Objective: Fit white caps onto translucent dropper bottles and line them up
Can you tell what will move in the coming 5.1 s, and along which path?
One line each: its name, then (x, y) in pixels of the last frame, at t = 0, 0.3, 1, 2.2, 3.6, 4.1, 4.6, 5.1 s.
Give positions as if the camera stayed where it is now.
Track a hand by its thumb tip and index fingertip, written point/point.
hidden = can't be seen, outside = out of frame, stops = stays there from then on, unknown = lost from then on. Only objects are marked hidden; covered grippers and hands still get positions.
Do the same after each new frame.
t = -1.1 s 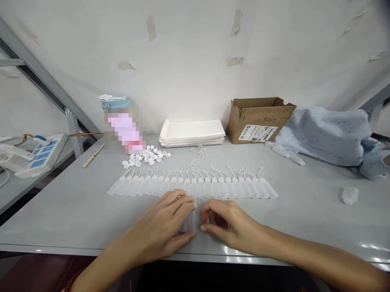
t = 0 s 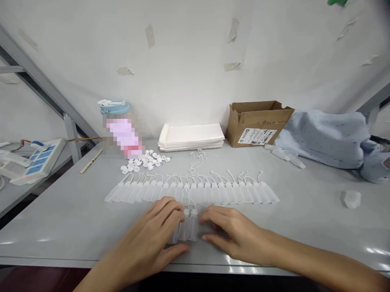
capped translucent dropper bottle: (174, 234) (174, 234) (174, 234) (169, 226) (181, 229) stops
translucent dropper bottle: (281, 154) (281, 154) (281, 154) (281, 154) (281, 154) (280, 155) (248, 159) (227, 176)
white cap with tether: hidden hidden hidden hidden (193, 168) (195, 161) (204, 166) (214, 171)
left hand: (185, 244)/(184, 225) (173, 248)/(159, 238) (167, 241)/(162, 229) (165, 234)/(174, 217) (192, 170)/(192, 171) (195, 162)/(195, 165) (203, 165)/(203, 169) (213, 175)/(216, 177)
right hand: (206, 238)/(199, 228) (211, 227)/(211, 230) (240, 178)/(241, 183) (236, 180)/(237, 185) (285, 153)/(284, 154) (280, 156)/(276, 152) (249, 161)/(249, 156) (229, 185)/(237, 185)

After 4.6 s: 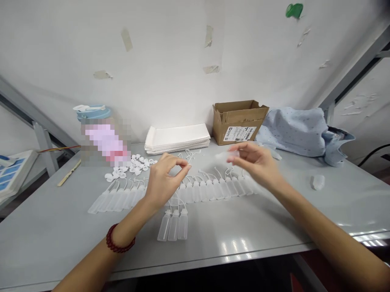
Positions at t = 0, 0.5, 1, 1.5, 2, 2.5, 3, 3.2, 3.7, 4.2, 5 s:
translucent dropper bottle: (225, 156) (207, 173) (206, 178) (208, 180) (210, 183) (209, 181) (209, 181) (209, 183) (216, 196) (205, 216) (192, 225)
white cap with tether: (190, 165) (198, 170) (201, 172) (202, 173) (206, 175) (206, 176) (208, 174) (208, 175) (215, 181) (204, 195) (191, 210)
left hand: (188, 165)/(189, 169) (197, 173)/(200, 175) (198, 175)/(203, 175) (201, 172)/(201, 175) (206, 176)/(206, 176) (200, 183)/(207, 175) (207, 192)/(212, 177) (210, 193)/(212, 179) (217, 208)/(219, 182) (202, 224)/(211, 198) (189, 235)/(196, 212)
right hand: (230, 157)/(230, 153) (212, 181)/(220, 180) (208, 188)/(203, 168) (209, 191)/(203, 173) (207, 192)/(209, 178) (207, 189)/(212, 181) (205, 187)/(212, 174) (204, 190)/(212, 176) (214, 178)/(220, 174) (203, 210)/(209, 188) (199, 226)/(196, 218)

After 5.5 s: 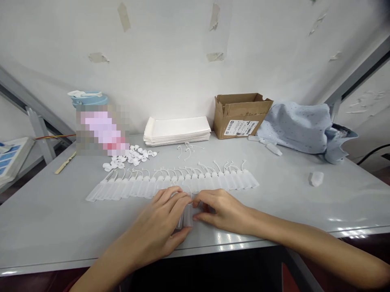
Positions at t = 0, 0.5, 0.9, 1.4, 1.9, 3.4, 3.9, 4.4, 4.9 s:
translucent dropper bottle: (274, 149) (274, 149) (274, 149) (274, 149) (272, 144) (221, 170) (218, 173) (215, 186) (213, 198)
white cap with tether: hidden hidden hidden hidden (190, 148) (211, 167) (213, 172) (214, 183) (213, 184)
left hand: (187, 225)/(195, 205) (178, 227)/(181, 204) (184, 226)/(184, 202) (182, 205)/(180, 187) (189, 149)/(188, 153) (210, 167)/(210, 169) (213, 172)/(211, 174) (211, 187)/(223, 186) (216, 215)/(219, 184)
right hand: (196, 218)/(194, 211) (196, 219)/(194, 210) (196, 218)/(194, 209) (207, 202)/(210, 202) (272, 140)/(267, 138) (217, 172)/(213, 164) (212, 178)/(216, 164) (215, 195)/(209, 176) (215, 189)/(209, 172)

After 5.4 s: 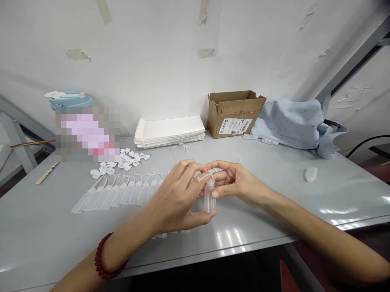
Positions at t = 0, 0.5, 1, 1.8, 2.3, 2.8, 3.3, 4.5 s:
translucent dropper bottle: (210, 200) (211, 186) (211, 187) (211, 184) (211, 184) (205, 208) (199, 218) (192, 218)
white cap with tether: (210, 184) (211, 171) (209, 172) (210, 170) (211, 170) (203, 192) (199, 201) (193, 202)
left hand: (213, 208)/(212, 185) (216, 201)/(210, 174) (216, 201)/(213, 172) (218, 199)/(217, 172) (213, 195)/(217, 177) (206, 223)/(205, 192) (197, 228)/(203, 206) (196, 226)/(196, 210)
right hand: (212, 197)/(203, 173) (211, 190)/(203, 166) (209, 188)/(205, 176) (210, 185)/(212, 177) (210, 184)/(211, 175) (203, 210)/(205, 200) (200, 226)/(207, 224) (199, 221)/(196, 212)

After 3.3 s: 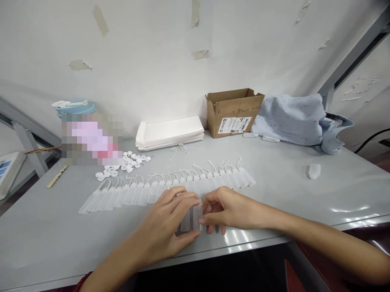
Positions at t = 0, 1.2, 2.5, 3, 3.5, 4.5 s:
translucent dropper bottle: (314, 171) (314, 171) (314, 171) (329, 178) (331, 168) (195, 157)
white cap with tether: hidden hidden hidden (178, 155) (178, 158) (183, 162)
left hand: (196, 227)/(201, 206) (195, 225)/(195, 209) (175, 154)/(174, 160) (175, 158)/(174, 163) (177, 160)/(174, 165) (183, 160)/(180, 161)
right hand: (197, 225)/(205, 224) (197, 220)/(195, 212) (286, 158)/(287, 157) (313, 162)/(316, 159) (315, 158)/(313, 158) (201, 144)/(202, 155)

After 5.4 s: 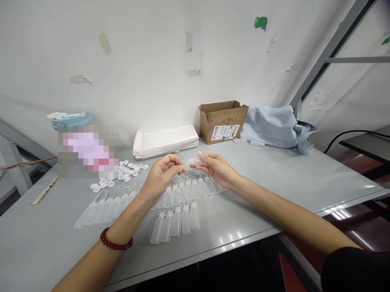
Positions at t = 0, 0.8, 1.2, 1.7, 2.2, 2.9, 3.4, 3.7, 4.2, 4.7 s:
translucent dropper bottle: (196, 163) (197, 166) (194, 175) (198, 173) (202, 191) (203, 215) stops
white cap with tether: (184, 166) (187, 165) (188, 166) (193, 163) (196, 181) (202, 201) stops
left hand: (184, 166)/(181, 167) (190, 167)/(189, 162) (191, 167)/(195, 172) (200, 180)/(197, 164) (199, 201)/(201, 189) (199, 223)/(201, 219) (202, 224)/(201, 218) (203, 221)/(200, 218) (192, 193)/(186, 195) (180, 154)/(183, 155)
right hand: (198, 152)/(199, 162) (197, 153)/(196, 166) (191, 168)/(192, 161) (195, 162)/(194, 164) (197, 183)/(199, 183) (208, 217)/(214, 217) (207, 214)/(213, 217) (206, 216)/(214, 216) (216, 177)/(225, 182) (245, 139)/(239, 137)

